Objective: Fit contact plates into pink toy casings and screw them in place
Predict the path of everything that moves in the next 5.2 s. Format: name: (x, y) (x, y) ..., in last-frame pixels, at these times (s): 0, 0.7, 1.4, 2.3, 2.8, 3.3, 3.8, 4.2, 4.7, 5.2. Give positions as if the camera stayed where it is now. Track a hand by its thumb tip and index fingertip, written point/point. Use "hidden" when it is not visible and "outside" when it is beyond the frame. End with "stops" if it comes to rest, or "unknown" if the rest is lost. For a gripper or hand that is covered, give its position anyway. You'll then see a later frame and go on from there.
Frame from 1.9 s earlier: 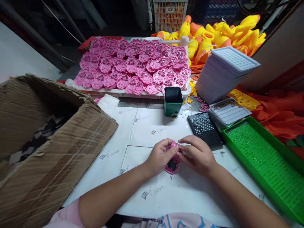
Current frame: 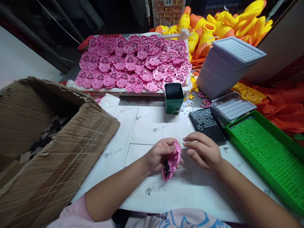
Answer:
pink toy casing: (172, 160) (178, 160) (179, 156) (178, 159) (176, 159) (180, 157) (177, 171) (183, 179) (191, 178) (200, 186)
left hand: (176, 147)/(178, 150) (177, 143)/(181, 147) (177, 140)/(180, 145) (176, 149)/(178, 144) (176, 149)/(178, 145) (179, 142)/(182, 140) (186, 150)/(183, 153) (196, 163)/(189, 163) (198, 181)/(196, 153) (202, 183)/(214, 175)
right hand: (189, 151)/(184, 147) (190, 150)/(185, 145) (184, 148)/(181, 143) (185, 150)/(183, 146) (184, 151)/(184, 149) (182, 147)/(185, 147) unknown

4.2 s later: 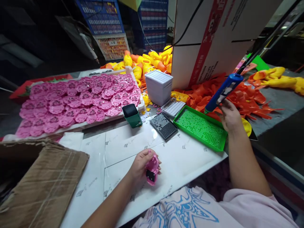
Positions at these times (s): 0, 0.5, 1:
pink toy casing: (152, 169) (159, 166) (168, 169)
blue electric screwdriver: (224, 92) (222, 89) (225, 77)
left hand: (155, 153)/(155, 157) (163, 165)/(159, 148) (169, 167)/(174, 157)
right hand: (222, 103)/(222, 100) (208, 105)/(215, 98) (206, 90)/(213, 85)

